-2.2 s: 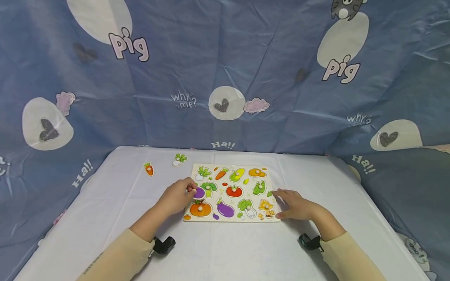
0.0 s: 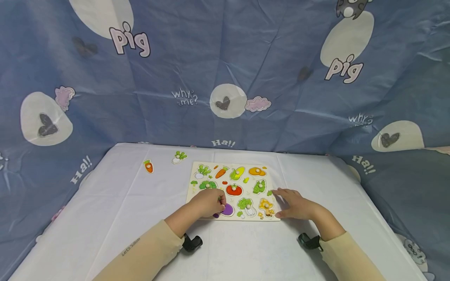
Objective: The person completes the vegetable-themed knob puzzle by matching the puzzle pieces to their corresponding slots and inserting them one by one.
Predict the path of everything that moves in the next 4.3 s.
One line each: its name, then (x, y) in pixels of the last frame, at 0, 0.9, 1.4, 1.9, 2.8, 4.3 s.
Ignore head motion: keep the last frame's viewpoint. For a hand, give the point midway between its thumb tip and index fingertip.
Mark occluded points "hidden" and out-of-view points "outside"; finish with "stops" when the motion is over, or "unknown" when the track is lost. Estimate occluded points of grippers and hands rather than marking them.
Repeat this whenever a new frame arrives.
left hand: (220, 207) (219, 208) (208, 195) (185, 178) (176, 154) (175, 157)

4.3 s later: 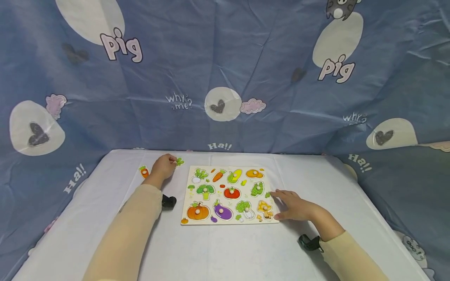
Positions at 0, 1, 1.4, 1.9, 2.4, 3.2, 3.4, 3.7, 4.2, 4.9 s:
white radish puzzle piece with green leaves: (177, 162) (188, 169) (196, 173) (200, 174) stops
left hand: (171, 162) (182, 168) (191, 171) (196, 173) (195, 174) (195, 175) (195, 175) (192, 174) (185, 173) (154, 167)

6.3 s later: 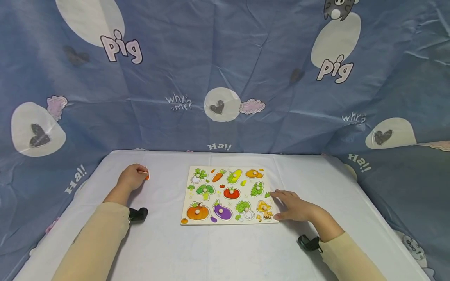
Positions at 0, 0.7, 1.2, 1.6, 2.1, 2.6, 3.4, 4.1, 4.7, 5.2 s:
orange carrot puzzle piece: (146, 173) (151, 172) (167, 171) (185, 170) (202, 171) (215, 175) stops
left hand: (142, 173) (148, 172) (164, 171) (182, 170) (200, 170) (210, 174) (215, 176) (213, 175) (203, 176) unknown

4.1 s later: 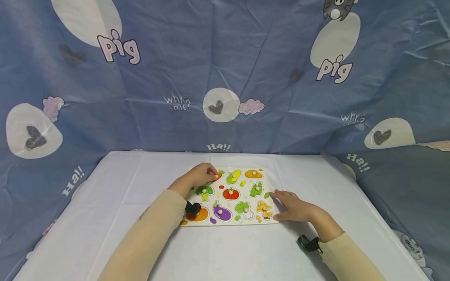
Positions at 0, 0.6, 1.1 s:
left hand: (212, 176) (202, 177) unknown

